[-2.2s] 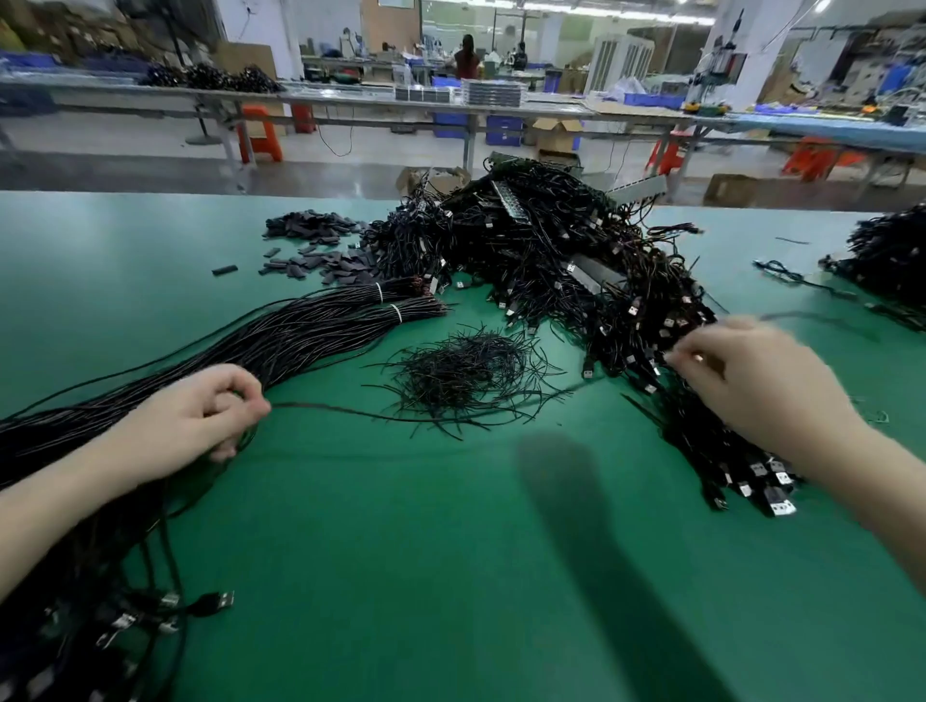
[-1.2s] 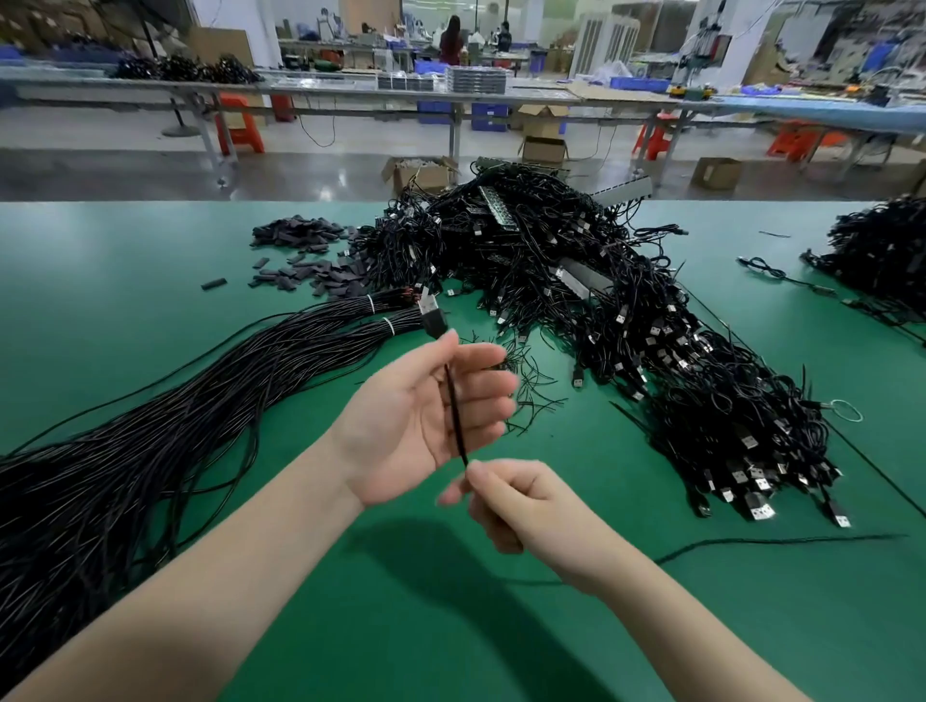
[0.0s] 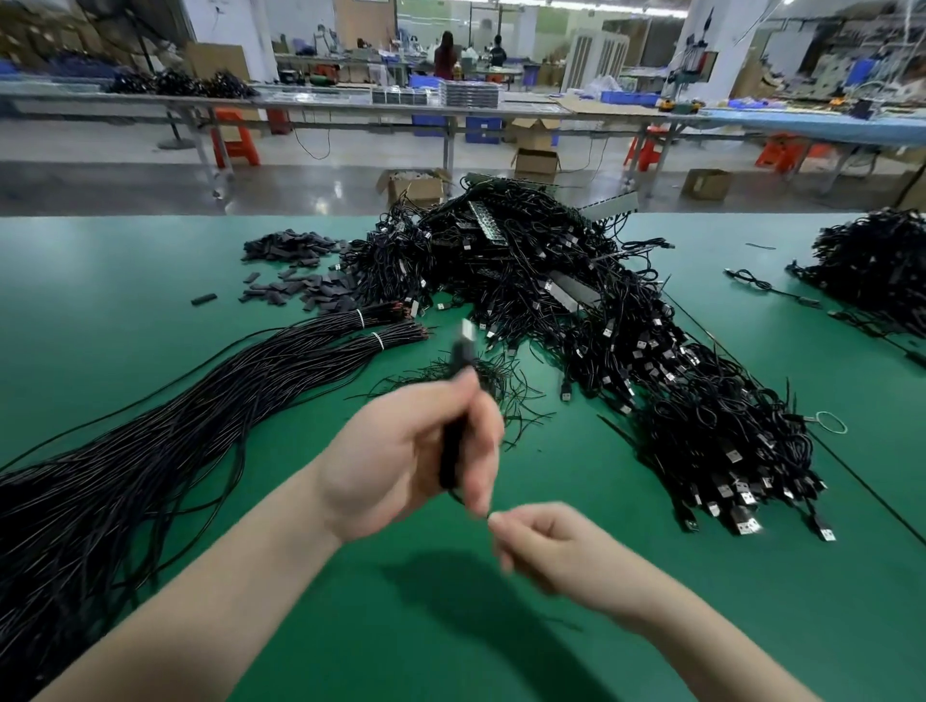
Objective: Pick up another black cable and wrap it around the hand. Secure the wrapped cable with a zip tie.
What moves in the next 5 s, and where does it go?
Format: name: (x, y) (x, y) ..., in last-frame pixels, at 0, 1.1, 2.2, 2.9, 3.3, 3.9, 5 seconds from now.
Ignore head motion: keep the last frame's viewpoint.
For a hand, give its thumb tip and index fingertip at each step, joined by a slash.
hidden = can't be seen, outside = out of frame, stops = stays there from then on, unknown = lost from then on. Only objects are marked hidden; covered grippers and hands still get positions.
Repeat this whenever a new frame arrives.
black USB cable: (451, 449) (490, 469) (458, 470) (395, 379) (383, 377) (441, 399) (460, 398)
black twist tie: hidden hidden hidden hidden (488, 425) (445, 397) (464, 408)
left hand: (488, 374)/(513, 435) (495, 405)/(509, 457) (453, 465)/(433, 455) (393, 386)/(399, 417) (384, 384)/(391, 412) (445, 399)/(441, 429) (451, 399)/(474, 428)
right hand: (483, 512)/(504, 568) (474, 499)/(491, 509) (450, 451)/(457, 492) (476, 419)/(493, 424) (515, 413)/(513, 428) (450, 384)/(449, 386) (471, 402)/(468, 418)

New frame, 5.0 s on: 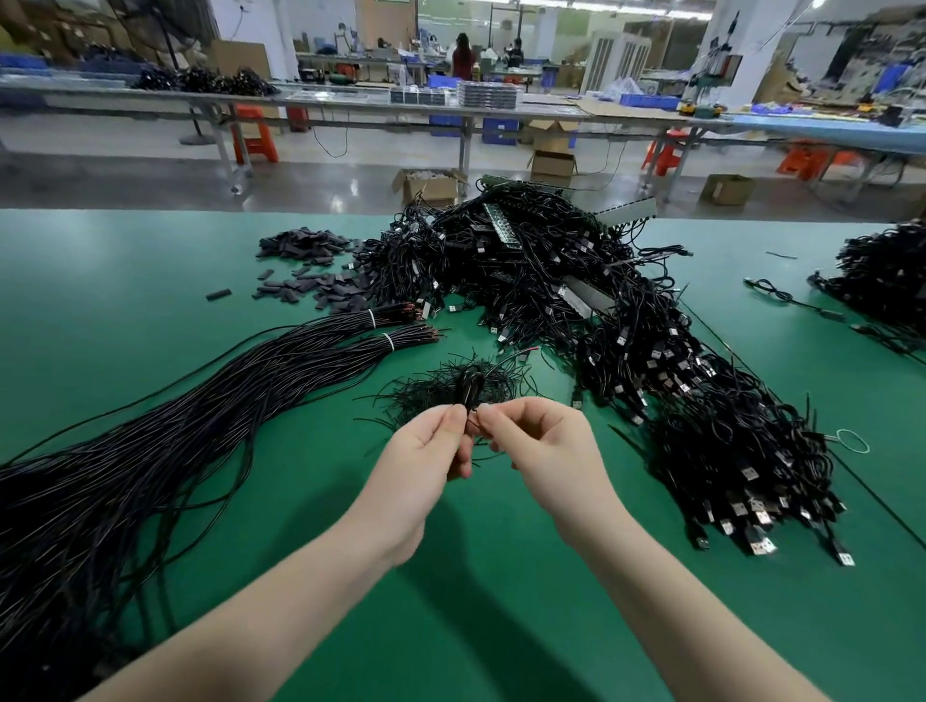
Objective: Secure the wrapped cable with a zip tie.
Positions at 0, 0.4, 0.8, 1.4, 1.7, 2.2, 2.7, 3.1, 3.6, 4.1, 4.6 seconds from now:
black USB cable: (470, 405) (485, 391) (465, 431) (462, 424) (478, 428) (484, 435) (481, 435) (481, 430) (491, 431) (498, 422) (481, 423)
black twist tie: (473, 415) (482, 400) (484, 408) (485, 398) (491, 412) (499, 434) (496, 421) (502, 413) (509, 422) (504, 433) (505, 407)
left hand: (460, 406)/(483, 437) (469, 396)/(474, 433) (479, 408)/(485, 401) (475, 408)/(486, 415) (484, 415)/(494, 399) (488, 433)/(505, 419) (493, 425)/(500, 403) (498, 413)/(509, 413) (508, 423)/(525, 411) (502, 434)/(519, 408) (496, 413)/(496, 392)
right hand: (480, 410)/(478, 426) (474, 409)/(475, 411) (480, 411)/(484, 416) (497, 405)/(483, 396) (487, 425)/(489, 421) (501, 424)/(501, 437) (499, 422)/(497, 426) (502, 426)/(497, 413) (513, 406)/(507, 430) (508, 434)/(506, 435) (503, 412)/(494, 420)

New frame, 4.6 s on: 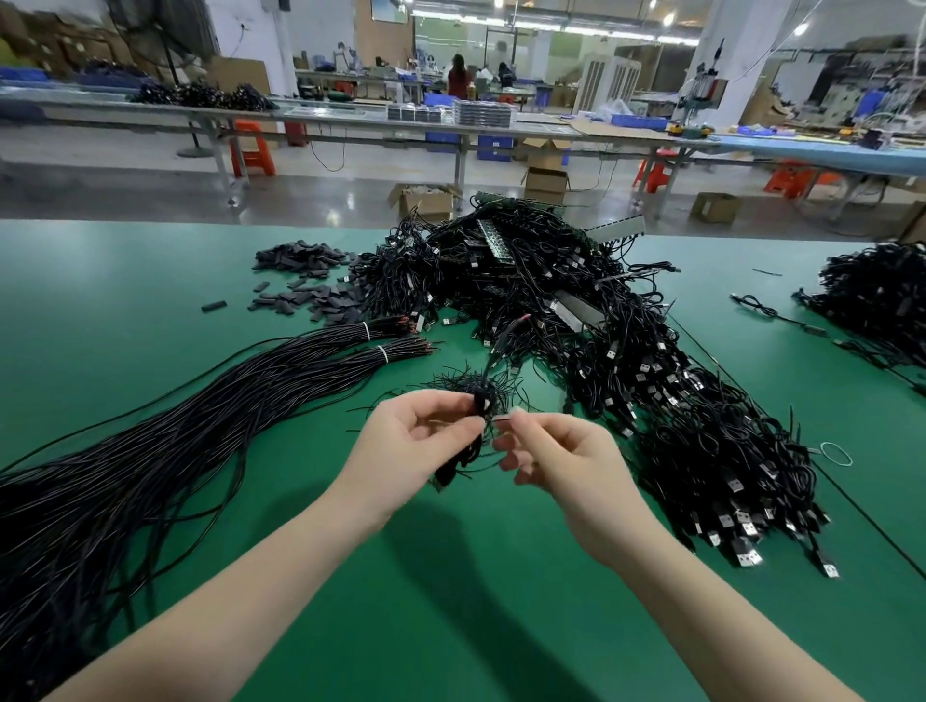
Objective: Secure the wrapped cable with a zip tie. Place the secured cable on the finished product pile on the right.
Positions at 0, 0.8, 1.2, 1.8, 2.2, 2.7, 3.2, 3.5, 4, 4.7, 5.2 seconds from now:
black USB cable: (472, 434) (469, 450) (491, 424) (478, 450) (480, 474) (498, 488) hidden hidden hidden hidden hidden
black twist tie: (495, 418) (491, 424) (496, 441) (491, 427) (496, 460) (504, 481) hidden hidden hidden hidden hidden
black USB cable: hidden hidden hidden hidden hidden hidden hidden hidden (214, 371) (150, 201) (444, 290)
left hand: (486, 424)/(487, 404) (495, 428)/(496, 431) (497, 435)/(499, 413) (497, 408)/(512, 448) (508, 444)/(525, 470) (505, 466)/(526, 490) (274, 430)/(274, 407) (214, 441)/(220, 428) (205, 368)/(207, 374) (95, 191)/(120, 189) (392, 335)/(426, 312)
right hand: (493, 423)/(484, 432) (511, 425)/(498, 426) (498, 429)/(486, 443) (521, 432)/(507, 428) (497, 457)/(496, 453) (501, 482)/(487, 475) (735, 405)/(741, 421) (703, 425)/(723, 404) (575, 533)/(581, 511) (560, 508)/(566, 471) (509, 241)/(502, 231)

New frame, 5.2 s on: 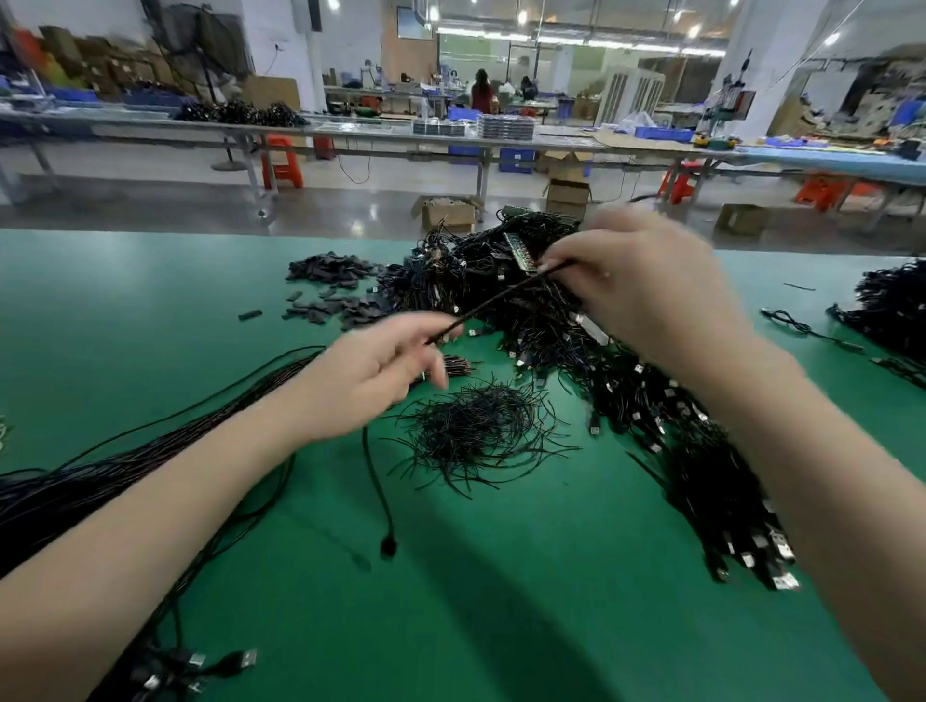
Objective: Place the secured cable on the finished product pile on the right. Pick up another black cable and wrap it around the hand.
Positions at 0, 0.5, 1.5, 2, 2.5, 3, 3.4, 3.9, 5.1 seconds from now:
black USB cable: (485, 305) (586, 436) (505, 448) (473, 472) (468, 444) (498, 409) (519, 400) (510, 422) (530, 488)
left hand: (433, 347)/(467, 326) (453, 381)/(450, 386) (544, 401)/(566, 440) (537, 424)/(551, 515) (534, 369)/(555, 451) (529, 321)/(558, 380) (518, 354)/(572, 368) (506, 349)/(529, 398) (499, 526)/(530, 468)
right hand: (549, 259)/(541, 249) (749, 518)/(751, 529) (494, 462)/(479, 486) (531, 419)/(563, 465) (521, 489)/(557, 530) (508, 485)/(517, 544) (537, 424)/(517, 448) (531, 459)/(537, 496) (521, 498)/(529, 526)

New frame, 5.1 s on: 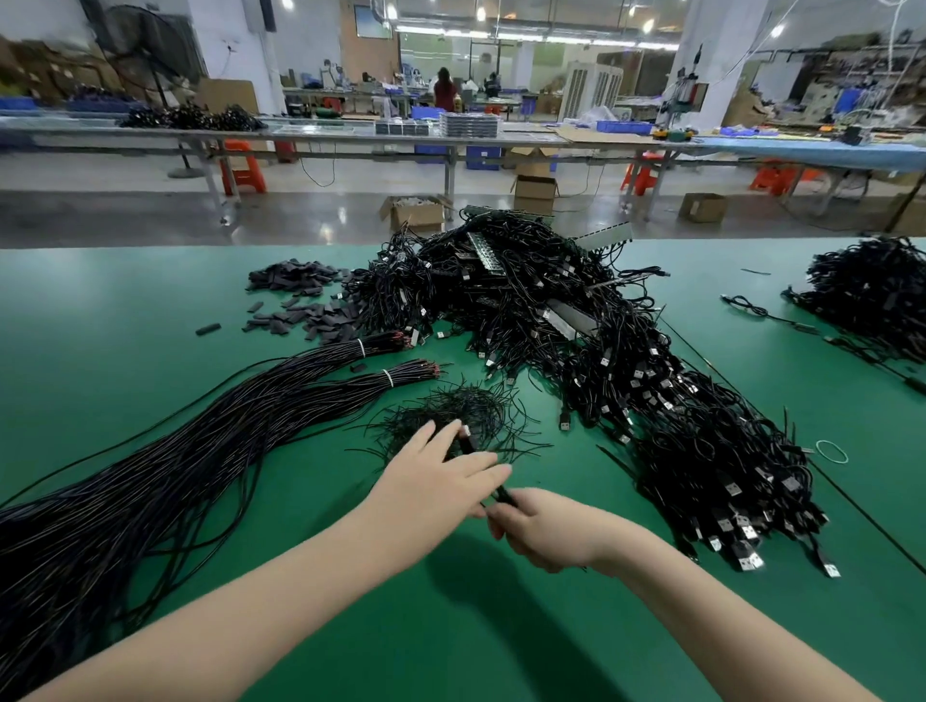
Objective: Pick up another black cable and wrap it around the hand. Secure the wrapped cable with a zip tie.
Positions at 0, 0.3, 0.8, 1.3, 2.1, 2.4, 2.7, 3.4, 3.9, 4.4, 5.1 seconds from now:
black USB cable: (498, 492) (478, 513) (394, 439) (397, 420) (457, 438) (459, 459) (472, 484) (466, 408) (478, 413) (473, 408) (457, 434)
black twist tie: hidden hidden hidden (475, 456) (463, 441) (462, 448) (472, 472) (471, 423) (469, 423) (468, 417) (469, 432)
left hand: (469, 533)/(498, 472) (456, 553)/(438, 526) (399, 442)/(382, 469) (403, 425)/(404, 450) (468, 446)/(440, 476) (471, 452)/(456, 450) (458, 514)/(428, 503) (454, 401)/(467, 440) (462, 413)/(481, 447) (459, 407)/(477, 408) (469, 413)/(464, 437)
right hand: (490, 503)/(498, 531) (466, 517)/(485, 539) (464, 460)/(467, 447) (498, 439)/(493, 450) (475, 443)/(462, 437) (461, 452)/(459, 444) (468, 472)/(479, 471) (477, 415)/(469, 440) (468, 429)/(469, 438) (469, 419)/(470, 435) (466, 441)/(462, 447)

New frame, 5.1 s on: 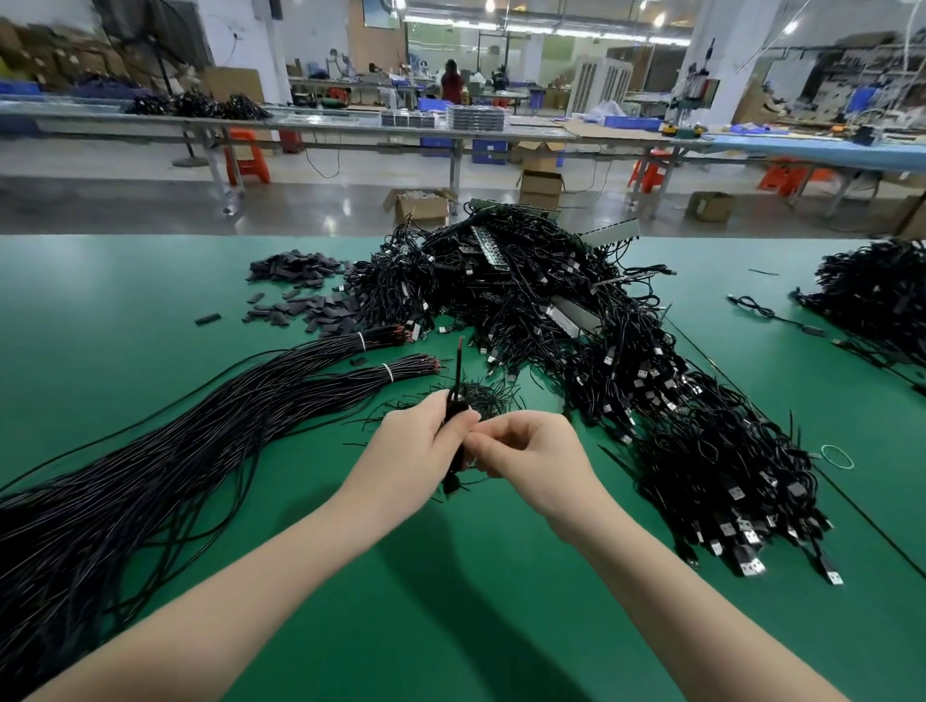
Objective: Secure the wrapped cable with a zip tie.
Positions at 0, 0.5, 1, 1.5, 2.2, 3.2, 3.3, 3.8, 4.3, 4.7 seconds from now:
black USB cable: (456, 431) (450, 430) (461, 430) (476, 438) (482, 424) (459, 399) (460, 402) (462, 413) (460, 389) (475, 407)
black twist tie: (469, 430) (467, 425) (475, 420) (489, 429) (496, 430) (475, 403) (476, 406) (478, 410) (479, 394) (481, 423)
left hand: (469, 410)/(463, 435) (478, 393)/(469, 428) (470, 425)/(480, 425) (492, 435)/(496, 423) (501, 436)/(502, 417) (469, 396)/(478, 384) (478, 406)/(482, 393) (478, 411)/(479, 393) (473, 393)/(467, 375) (479, 424)/(480, 405)
right hand: (465, 439)/(462, 445) (476, 429)/(471, 435) (499, 414)/(494, 409) (500, 414)/(508, 420) (493, 431)/(483, 443) (477, 405)/(474, 420) (477, 419)/(465, 422) (479, 411)/(478, 421) (487, 400)/(466, 404) (479, 413)/(479, 426)

